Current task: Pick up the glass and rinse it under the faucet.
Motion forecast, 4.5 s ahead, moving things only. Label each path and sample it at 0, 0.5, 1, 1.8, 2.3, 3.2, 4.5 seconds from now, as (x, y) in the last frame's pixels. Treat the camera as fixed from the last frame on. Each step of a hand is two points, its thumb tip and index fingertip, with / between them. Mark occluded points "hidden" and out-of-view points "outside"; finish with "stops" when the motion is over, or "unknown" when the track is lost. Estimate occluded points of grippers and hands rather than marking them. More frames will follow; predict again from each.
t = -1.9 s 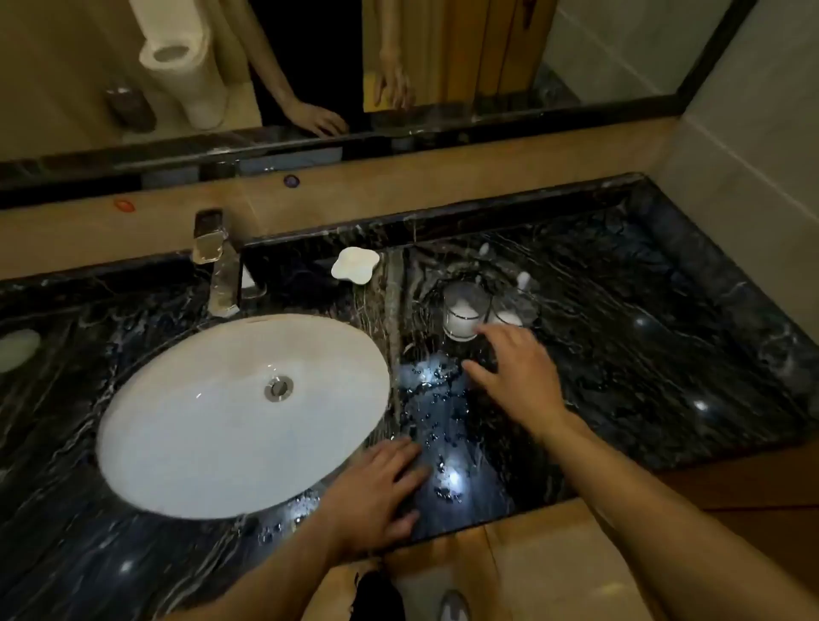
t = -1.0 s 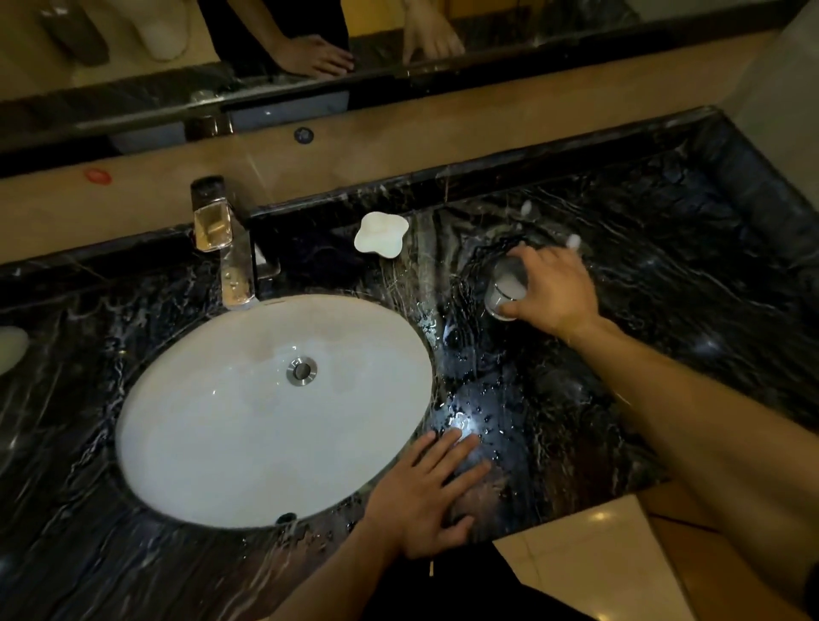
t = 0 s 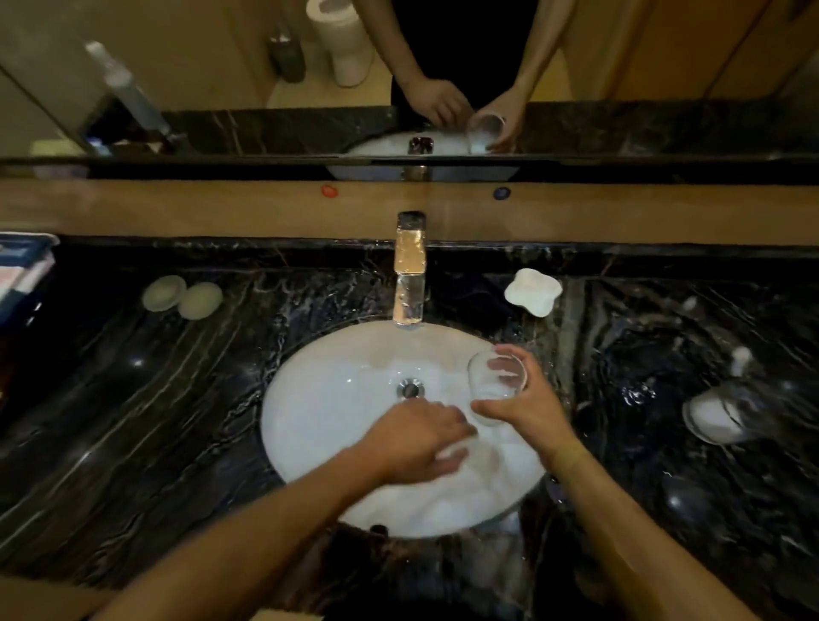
clear drinking glass: (494, 380) (424, 350) (424, 352) (417, 356) (411, 368) (430, 380) (423, 363)
left hand: (468, 459)/(474, 439) (405, 279)/(412, 252) (407, 257)/(411, 245) (258, 422)/(236, 394) (263, 423)/(236, 391) (261, 421)/(236, 389) (250, 418)/(237, 388)
right hand: (473, 406)/(495, 352) (398, 372)/(423, 324) (398, 372)/(422, 323) (390, 378)/(415, 328) (379, 371)/(410, 333) (434, 401)/(435, 350) (395, 367)/(423, 334)

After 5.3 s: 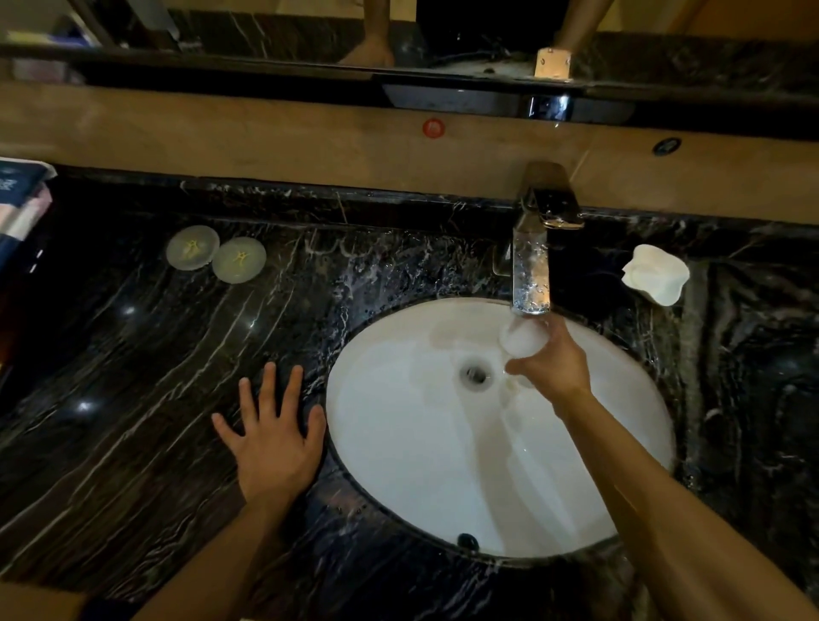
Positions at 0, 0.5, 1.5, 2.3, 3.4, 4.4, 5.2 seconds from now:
clear drinking glass: (523, 342) (485, 328) (522, 401) (507, 349) (512, 323) (517, 321) (485, 329)
right hand: (503, 364)/(533, 316) (461, 349)/(494, 315) (498, 381)/(509, 384) (483, 374)/(509, 325) (495, 348)/(527, 301) (501, 345)/(534, 291) (466, 360)/(489, 311)

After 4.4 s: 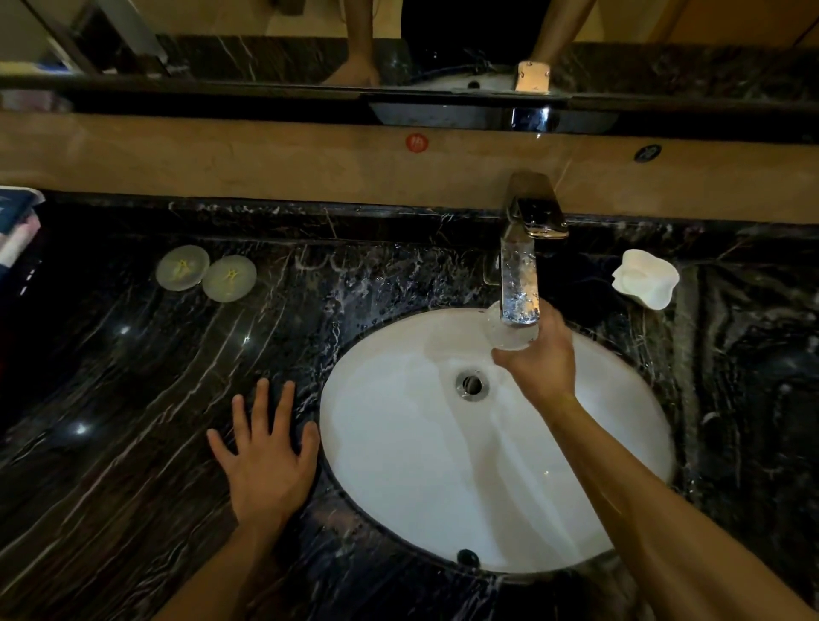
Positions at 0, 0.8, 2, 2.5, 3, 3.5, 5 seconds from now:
clear drinking glass: (509, 330) (477, 339) (499, 327) (485, 364) (516, 339) (547, 394) (581, 411)
left hand: (307, 423)/(285, 385) (307, 422)/(284, 385) (308, 423)/(285, 384) (307, 422)/(283, 384) (309, 423)/(285, 386) (309, 424)/(285, 386) (479, 273)/(480, 232)
right hand: (494, 355)/(525, 300) (459, 371)/(481, 321) (482, 355)/(512, 307) (476, 389)/(481, 334) (500, 364)/(530, 307) (527, 413)/(544, 365) (562, 431)/(593, 371)

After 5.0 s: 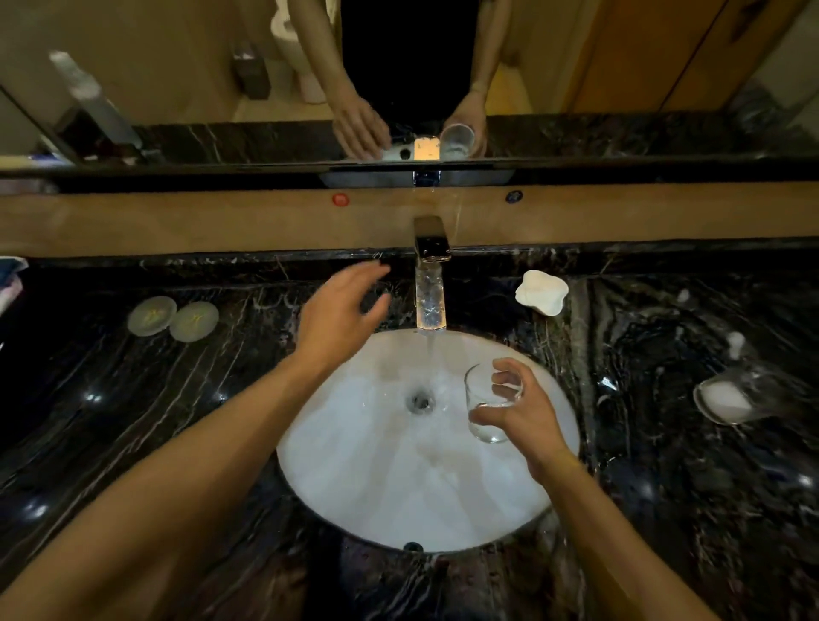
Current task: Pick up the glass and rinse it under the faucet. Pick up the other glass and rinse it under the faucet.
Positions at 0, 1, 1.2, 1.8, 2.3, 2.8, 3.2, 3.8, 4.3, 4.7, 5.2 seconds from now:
clear drinking glass: (491, 401) (521, 407) (565, 415) (663, 397) (645, 367) stops
clear drinking glass: (736, 396) (736, 396) (736, 396) (736, 396) (736, 396) (736, 396) (734, 391) (655, 425) (482, 402) (442, 357) (440, 347)
left hand: (389, 292)/(387, 262) (415, 297)/(442, 253) (461, 332)/(458, 280) (627, 596)/(626, 529) (630, 591)/(631, 523) (628, 594)/(629, 523) (629, 595)/(631, 526) (578, 562)/(583, 526) (347, 414)/(344, 389) (428, 284)/(439, 241) (435, 271)/(441, 246)
right hand: (470, 414)/(491, 364) (499, 433)/(524, 377) (541, 439)/(571, 386) (643, 417)/(677, 376) (632, 374)/(668, 336) (715, 417)/(769, 408) (717, 404)/(765, 374) (639, 442)/(672, 397) (458, 425)/(485, 376) (415, 370)/(440, 330) (414, 360)/(441, 319)

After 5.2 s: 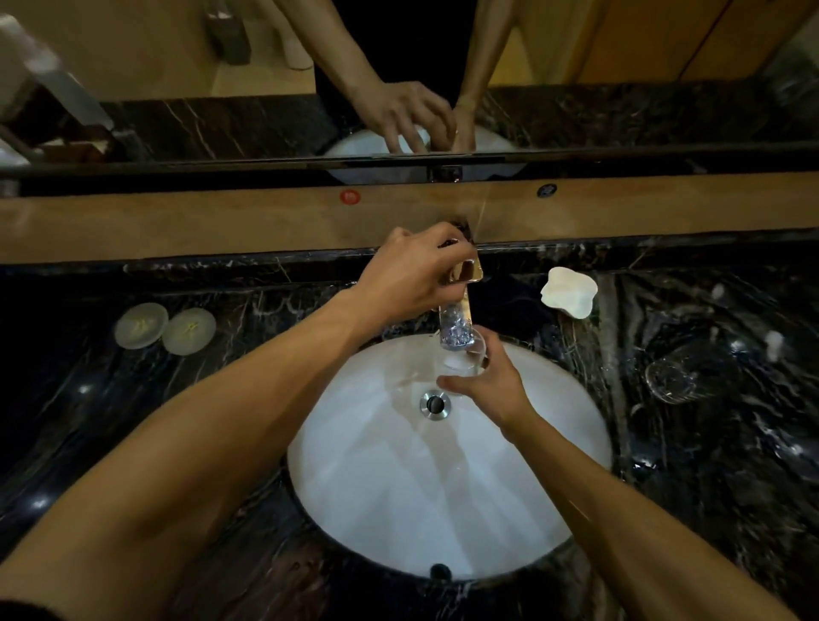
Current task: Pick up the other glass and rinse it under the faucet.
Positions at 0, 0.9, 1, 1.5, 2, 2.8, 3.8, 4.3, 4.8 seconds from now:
clear drinking glass: (462, 357) (460, 371) (459, 373) (441, 382) (461, 357) (461, 424) (467, 366) (429, 377) (466, 344)
left hand: (463, 282)/(469, 252) (278, 436)/(240, 409) (288, 448)/(242, 417) (287, 447)/(240, 413) stops
right hand: (438, 377)/(465, 329) (436, 391)/(463, 342) (436, 392)/(464, 345) (428, 389)/(448, 352) (443, 375)/(473, 326) (448, 397)/(451, 432) (447, 385)/(472, 338) (416, 399)/(426, 349) (446, 368)/(473, 315)

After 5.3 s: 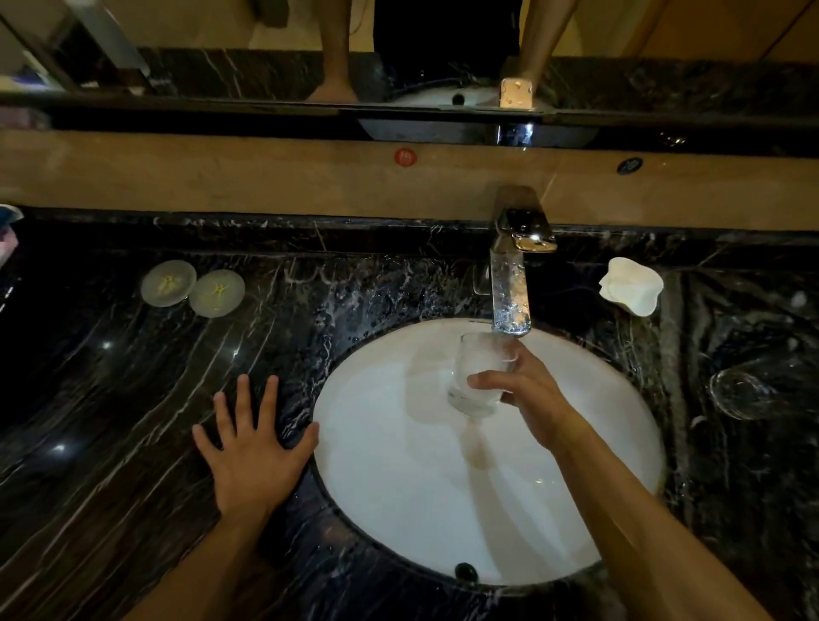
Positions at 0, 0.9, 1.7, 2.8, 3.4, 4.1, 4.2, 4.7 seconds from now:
clear drinking glass: (482, 373) (518, 366) (495, 332) (534, 426) (502, 360) (474, 347) (481, 340) (508, 384)
right hand: (468, 384)/(478, 343) (495, 379)/(521, 329) (480, 355)/(508, 302) (494, 398)/(512, 424) (473, 374)/(507, 322) (455, 367)/(484, 323) (462, 359)/(499, 316) (486, 382)/(505, 350)

